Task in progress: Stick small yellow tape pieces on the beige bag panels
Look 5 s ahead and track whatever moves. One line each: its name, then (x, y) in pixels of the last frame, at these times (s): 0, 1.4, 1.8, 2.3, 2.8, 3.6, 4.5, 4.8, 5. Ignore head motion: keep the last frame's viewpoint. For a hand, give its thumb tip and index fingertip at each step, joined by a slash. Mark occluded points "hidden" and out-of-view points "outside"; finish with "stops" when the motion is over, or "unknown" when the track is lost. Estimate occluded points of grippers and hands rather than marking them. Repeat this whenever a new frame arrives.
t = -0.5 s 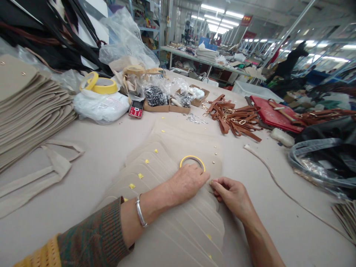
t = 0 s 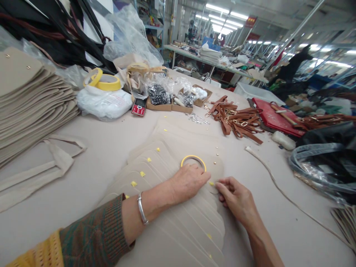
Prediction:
thin yellow tape roll: (194, 166) (198, 167) (195, 163) (192, 163) (192, 162) (145, 119) (113, 149) stops
thick stack of beige bag panels: (169, 219) (169, 219) (169, 219) (169, 219) (169, 219) (169, 219) (168, 215) (161, 217) (150, 222)
left hand: (202, 180)/(202, 181) (209, 178)/(209, 180) (205, 176)/(206, 178) (202, 177)/(203, 178) (200, 175)/(202, 177) (156, 132)/(163, 117) outside/(82, 255) outside/(77, 259) outside/(76, 264)
right hand: (217, 183)/(215, 184) (217, 181)/(212, 180) (219, 171)/(217, 174) (215, 171)/(213, 172) (216, 172)/(214, 175) (213, 168)/(214, 166) (176, 165)/(182, 172) (161, 191)/(176, 191) (149, 243)/(151, 204)

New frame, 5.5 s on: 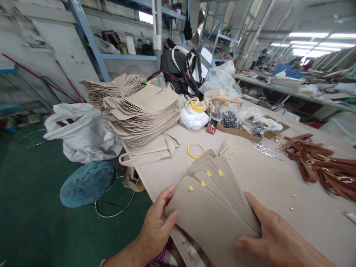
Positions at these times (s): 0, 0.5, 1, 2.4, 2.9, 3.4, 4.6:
thick stack of beige bag panels: (210, 211) (217, 218) (220, 213) hidden hidden (221, 209) (226, 225)
left hand: (176, 212)/(175, 191) (180, 225)/(186, 216) (215, 236)/(210, 184) unknown
right hand: (241, 235)/(229, 200) (247, 237)/(236, 201) (248, 241)/(232, 200) unknown

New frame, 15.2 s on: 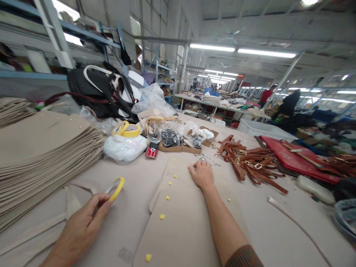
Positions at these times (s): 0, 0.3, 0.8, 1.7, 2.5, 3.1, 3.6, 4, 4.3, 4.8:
thin yellow tape roll: (114, 191) (110, 192) outside hidden outside outside outside outside stops
small fanned set of beige bag panels: (189, 219) (188, 234) (191, 249) (193, 263) stops
left hand: (111, 203)/(109, 202) (108, 203)/(107, 204) outside unknown
right hand: (189, 167)/(194, 167) (189, 173)/(194, 172) (192, 183)/(195, 178) unknown

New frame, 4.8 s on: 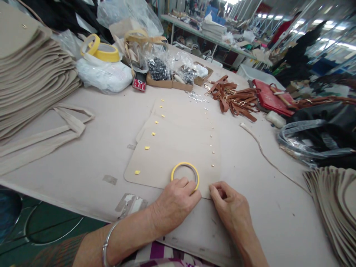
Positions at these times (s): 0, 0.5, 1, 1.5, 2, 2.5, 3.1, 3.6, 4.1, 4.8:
thin yellow tape roll: (185, 177) (186, 187) (189, 188) (196, 182) (186, 177) (186, 177) (186, 177) (185, 189) (186, 187) (185, 178)
left hand: (196, 200)/(193, 201) (197, 202)/(209, 186) (201, 206)/(205, 205) (204, 195)/(206, 200) (197, 198)/(196, 199) (197, 198)/(196, 199) (197, 195)/(196, 198) (198, 202)/(207, 183) (199, 201)/(203, 203) (193, 199)/(193, 200)
right hand: (212, 187)/(212, 194) (213, 204)/(211, 200) (212, 205)/(206, 208) (219, 186)/(217, 193) (213, 179)/(213, 184) (217, 185)/(216, 187) (214, 181)/(214, 188) (211, 196)/(207, 188) (209, 204)/(204, 207) (210, 175)/(209, 179)

